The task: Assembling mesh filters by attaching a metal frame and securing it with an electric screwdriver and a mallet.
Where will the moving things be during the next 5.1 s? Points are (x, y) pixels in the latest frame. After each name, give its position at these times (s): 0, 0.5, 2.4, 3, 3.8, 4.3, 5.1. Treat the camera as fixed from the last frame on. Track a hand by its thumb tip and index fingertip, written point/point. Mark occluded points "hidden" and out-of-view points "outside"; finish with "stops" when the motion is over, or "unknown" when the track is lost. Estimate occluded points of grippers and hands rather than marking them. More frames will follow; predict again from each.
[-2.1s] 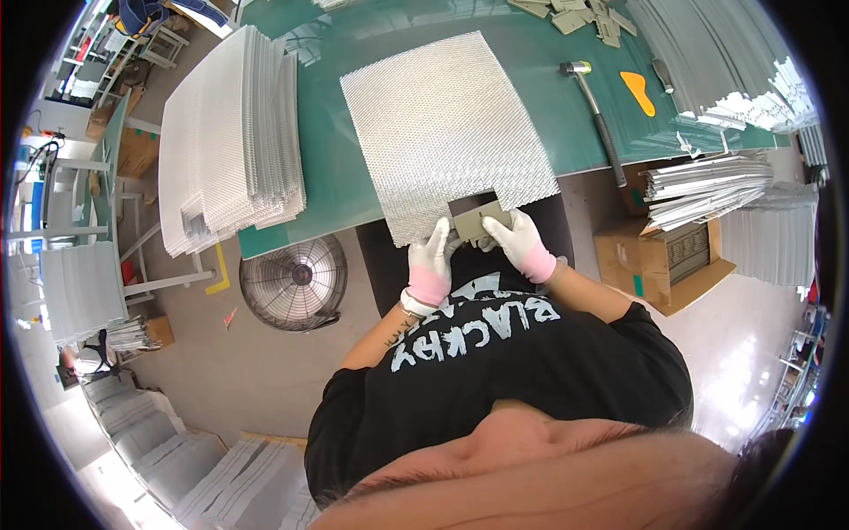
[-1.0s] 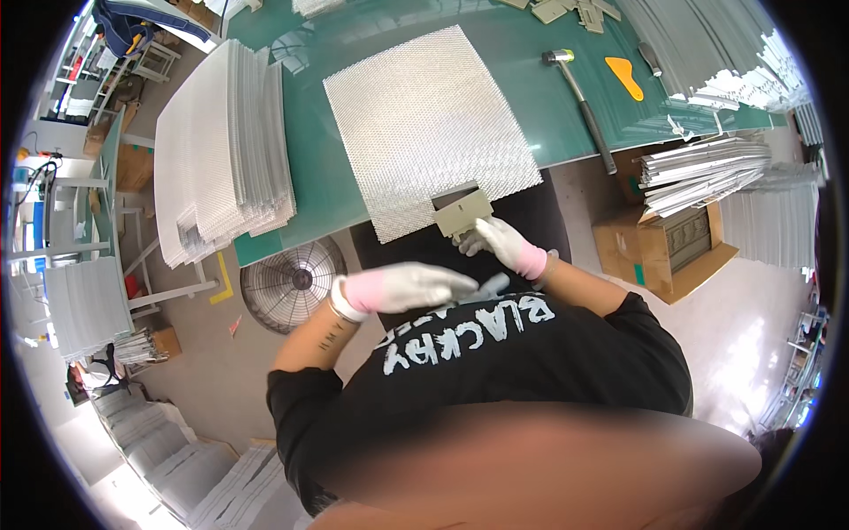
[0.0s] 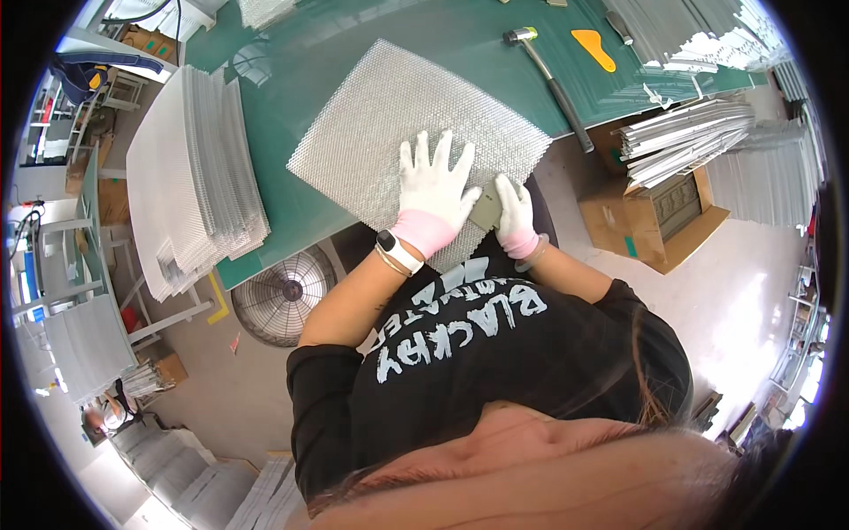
silver mesh sheet: (414, 143) (413, 142) (387, 93) (387, 93) (378, 109) (349, 88) (350, 90)
olive plastic latch: (487, 209) (487, 207) (401, 154) (401, 154) (388, 178) (362, 145) (369, 139)
metal frame strip: hidden hidden (437, 270) (473, 307) (511, 238) (510, 235) (523, 206)
left hand: (474, 187)/(467, 143) (471, 191)/(468, 148) (188, 314)/(207, 304) (283, 232)/(338, 230) (435, 180)/(456, 168) (439, 114)/(450, 110) (424, 117)/(445, 102)
right hand: (500, 179)/(490, 180) (487, 182)/(479, 183) (626, 149)/(624, 149) (724, 123)/(706, 125) (461, 135)/(452, 111) (471, 144)/(461, 111) (429, 87)/(425, 81)

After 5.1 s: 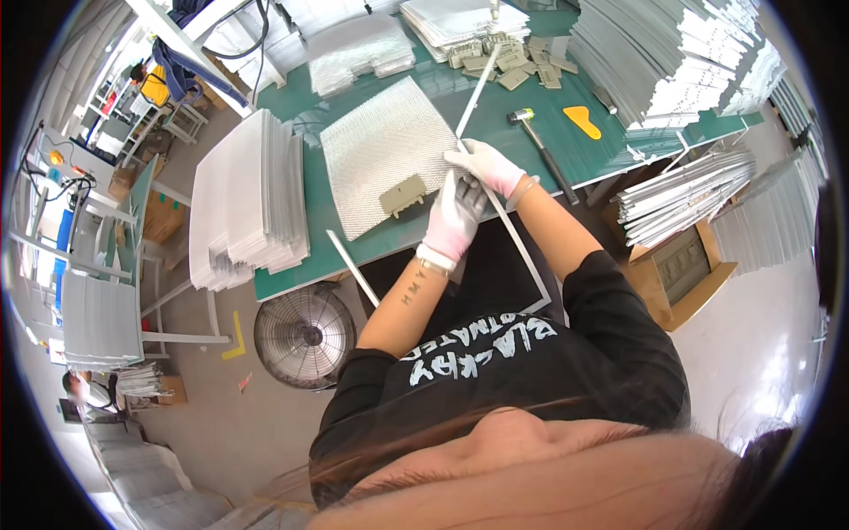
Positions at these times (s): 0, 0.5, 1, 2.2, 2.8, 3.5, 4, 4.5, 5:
silver mesh sheet: (391, 152) (393, 148) (407, 104) (373, 43) (403, 101) (407, 121) stops
olive plastic latch: (402, 195) (408, 191) (434, 186) (417, 147) (425, 173) (428, 184) stops
metal frame strip: (525, 258) (525, 261) (538, 255) (436, 187) (428, 176) (431, 185) (435, 194) stops
left hand: (446, 179)/(463, 169) (342, 213)/(332, 190) (345, 217)/(323, 187) (350, 178)/(342, 166) (324, 156)/(316, 138) (336, 147)/(306, 124) (395, 193)/(332, 194) (408, 206)/(339, 200) (359, 192)/(328, 179)
right hand: (451, 156)/(449, 153) (462, 164)/(458, 160) (507, 160)/(496, 145) (486, 114)/(481, 96) (494, 76)/(488, 59) (485, 79)/(477, 58) (489, 84)/(488, 65) (491, 84)/(489, 67) (496, 69)/(487, 50)

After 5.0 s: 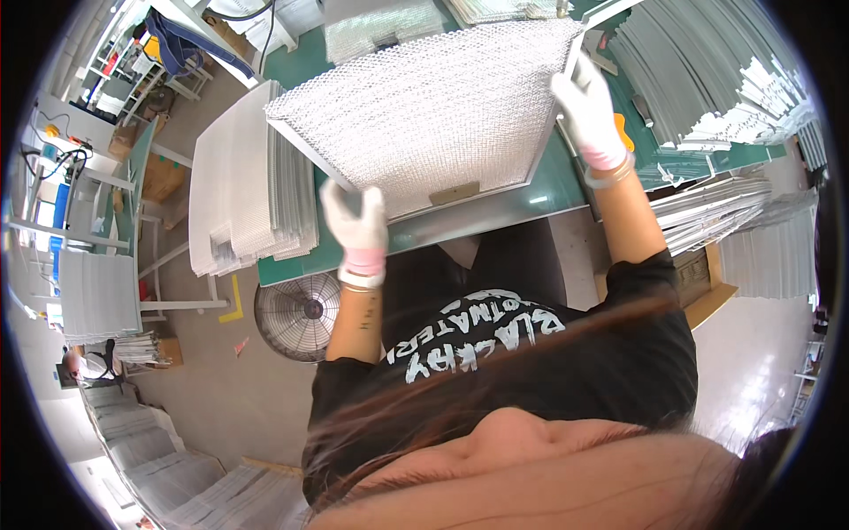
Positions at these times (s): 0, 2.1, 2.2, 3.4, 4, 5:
silver mesh sheet: (432, 117) (460, 145) (460, 152) (421, 130) (415, 120) (486, 268)
olive plastic latch: (454, 193) hidden hidden (435, 190) (430, 185) (442, 197)
metal frame strip: (459, 201) (623, 73) (626, 87) (438, 196) stops
left hand: (375, 188)/(340, 169) (343, 208)/(341, 184) (355, 228)/(359, 199) (308, 152)/(298, 157) (312, 120)/(293, 154) (408, 279)/(413, 256)
right hand: (547, 74)/(538, 49) (571, 92)/(559, 88) (578, 102)/(565, 101) (526, 75)/(534, 55) (495, 143)/(555, 86) (643, 286)/(612, 218)

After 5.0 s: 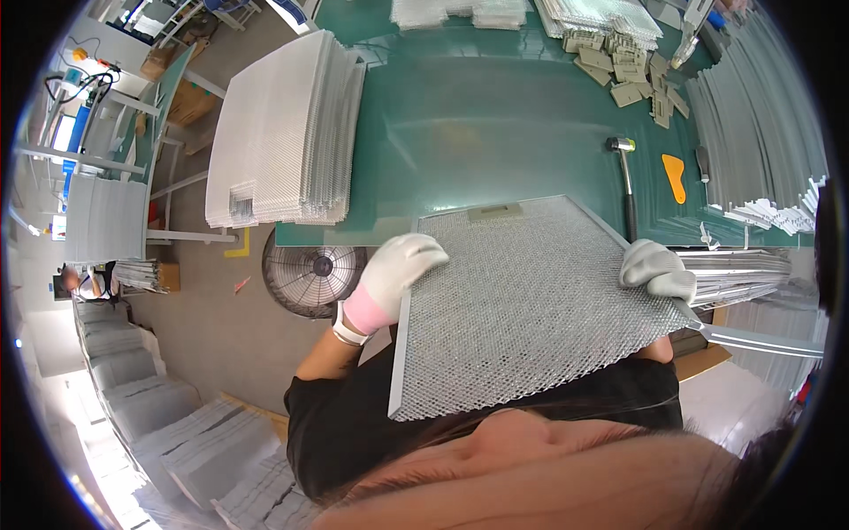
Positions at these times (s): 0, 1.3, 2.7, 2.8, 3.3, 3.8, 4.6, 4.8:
silver mesh sheet: (520, 298) (513, 287) (481, 160) (487, 165) (488, 185) (475, 198) stops
olive plastic latch: (495, 212) (495, 212) (490, 226) (490, 228) (492, 239) (482, 249) stops
metal frame strip: (495, 205) (495, 206) (492, 234) (493, 236) (494, 246) (482, 257) stops
left hand: (436, 281)/(446, 259) (410, 220)/(416, 215) (354, 146)/(344, 127) (354, 145)/(342, 125) (367, 170)/(370, 154) (357, 138)/(277, 131) (333, 148)/(285, 132) (337, 158)/(288, 145)
right hand: (658, 364)/(654, 290) (650, 295)/(653, 277) (662, 111)/(646, 56) (666, 117)/(629, 66) (548, 144)/(460, 108) (541, 143)/(435, 119) (544, 149)/(439, 130) (541, 152)/(441, 132)

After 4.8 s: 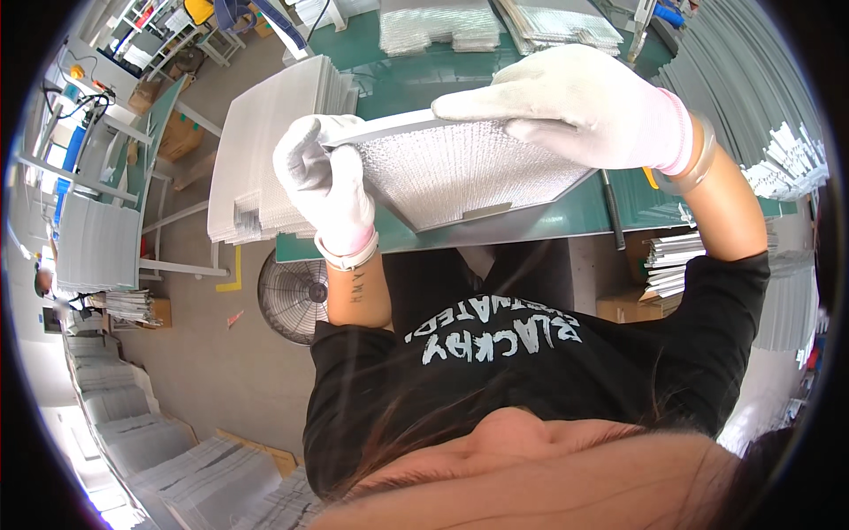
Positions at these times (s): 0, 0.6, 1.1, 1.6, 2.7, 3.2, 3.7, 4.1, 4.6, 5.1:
silver mesh sheet: (475, 166) (469, 162) (408, 114) (456, 104) (456, 98) (461, 100) (481, 97) (481, 83) stops
olive plastic latch: (487, 209) (490, 208) (434, 147) (386, 102) (381, 95) (382, 95) (399, 82) (409, 68) (414, 63) (419, 59)
metal frame strip: (487, 216) (490, 214) (395, 90) (468, 61) (466, 57) (471, 62) (487, 67) (495, 37) (498, 42) (471, 34)
black-handled mallet: (610, 195) (610, 195) (610, 189) (776, 149) (694, 131) (740, 142) (616, 176) stops
electric screwdriver with screw feeder: (649, 19) (649, 19) (649, 19) (649, 19) (649, 19) (649, 19) (649, 19) outside outside outside
left hand: (353, 146)/(313, 130) (364, 152)/(336, 132) (580, 125)/(615, 124) (598, 119)/(592, 47) (572, 112)/(566, 86) (588, 111)/(583, 75) (605, 122)/(588, 118) (609, 91)/(597, 89) (610, 105)/(598, 101) (609, 118)/(612, 99)
right hand: (526, 124)/(448, 108) (556, 116)/(492, 87) (615, 204)/(619, 177) (763, 179)/(782, 123) (690, 183)/(702, 130) (714, 196)/(727, 142) (653, 93)/(680, 61) unknown

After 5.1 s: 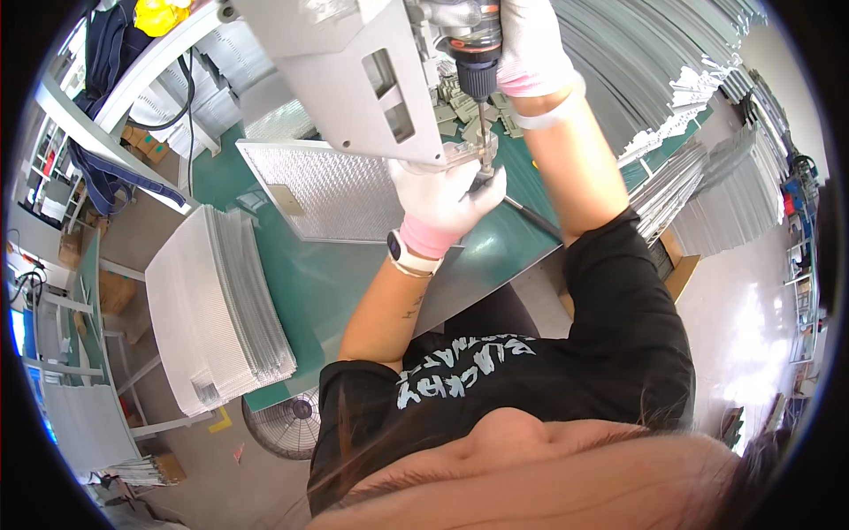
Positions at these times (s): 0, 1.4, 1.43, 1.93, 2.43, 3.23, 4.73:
silver mesh sheet: (356, 193) (380, 261) (378, 264) (432, 317) (485, 333) (498, 336) (423, 278)
olive plastic latch: (285, 200) (296, 226) (304, 222) (411, 273) hidden hidden (385, 211)
metal frame strip: (325, 147) (324, 280) (331, 296) (493, 291) (466, 309) (491, 313) (479, 243)
electric screwdriver with screw feeder: (472, 37) (585, 62) (589, 65) (522, 114) (524, 203) (502, 196) (620, 67)
left hand: (495, 172)/(492, 152) (461, 318)/(441, 316) (449, 339)/(431, 337) (414, 287)/(402, 259) (462, 317)/(446, 311) (479, 322)/(473, 303) (369, 216)/(357, 199)
right hand: outside outside outside outside (597, 126)/(559, 105) (536, 187)/(439, 156) (605, 33)/outside

